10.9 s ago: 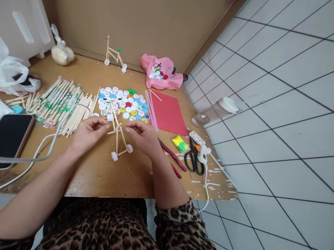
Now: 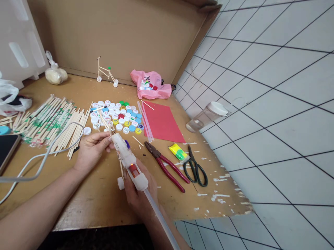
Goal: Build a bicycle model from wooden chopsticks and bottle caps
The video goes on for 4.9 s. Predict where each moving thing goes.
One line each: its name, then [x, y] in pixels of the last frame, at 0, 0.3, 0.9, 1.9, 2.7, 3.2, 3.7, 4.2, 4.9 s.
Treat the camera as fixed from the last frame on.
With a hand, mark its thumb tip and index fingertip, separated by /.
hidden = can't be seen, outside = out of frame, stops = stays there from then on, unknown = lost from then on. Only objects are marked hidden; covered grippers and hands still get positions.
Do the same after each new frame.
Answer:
white hot glue gun: [129, 161] [130, 161] [131, 161] [133, 159] [134, 158] [143, 154] [143, 147] [141, 145] [141, 145]
right hand: [126, 172]/[123, 156] [126, 171]/[121, 164] [127, 172]/[123, 161] [127, 170]/[123, 163] [126, 169]/[122, 157] [134, 166]/[129, 161] [136, 158]/[130, 162] [135, 157]/[130, 162] [135, 157]/[132, 156]

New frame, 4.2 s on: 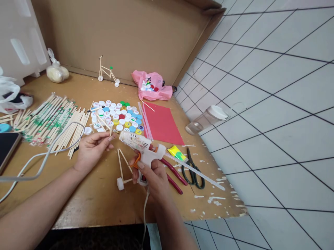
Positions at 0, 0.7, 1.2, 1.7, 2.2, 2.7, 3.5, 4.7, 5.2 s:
white hot glue gun: [142, 147] [141, 147] [143, 147] [143, 150] [134, 156] [135, 157] [136, 157] [205, 158] [211, 162]
right hand: [136, 159]/[130, 163] [136, 159]/[132, 157] [135, 159]/[131, 159] [134, 161]/[129, 168] [127, 168]/[128, 161] [128, 168]/[128, 160] [130, 167]/[127, 161] [205, 153]/[208, 156] [165, 161]/[162, 161]

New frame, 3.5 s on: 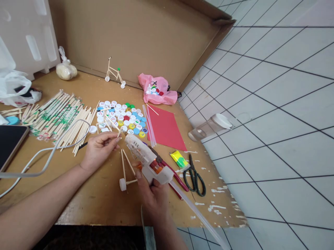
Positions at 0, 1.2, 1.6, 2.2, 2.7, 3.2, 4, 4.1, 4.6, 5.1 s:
triangular chopstick axle with two cap wheels: [128, 172] [128, 172] [128, 172] [124, 170] [122, 164] [119, 159] [118, 155] stops
white hot glue gun: [148, 160] [208, 166] [215, 170] stops
right hand: [136, 169]/[133, 163] [208, 160]/[211, 163] [168, 166]/[165, 165] [128, 161]/[122, 152] [117, 151]/[124, 154] [113, 145]/[121, 150] stops

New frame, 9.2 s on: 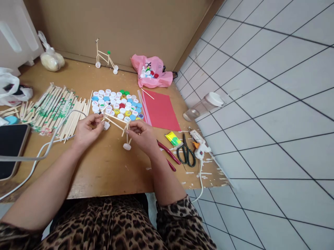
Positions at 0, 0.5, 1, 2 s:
left hand: [104, 121]/[103, 117] [105, 122]/[101, 127] [105, 121]/[100, 126] [104, 120]/[99, 119]

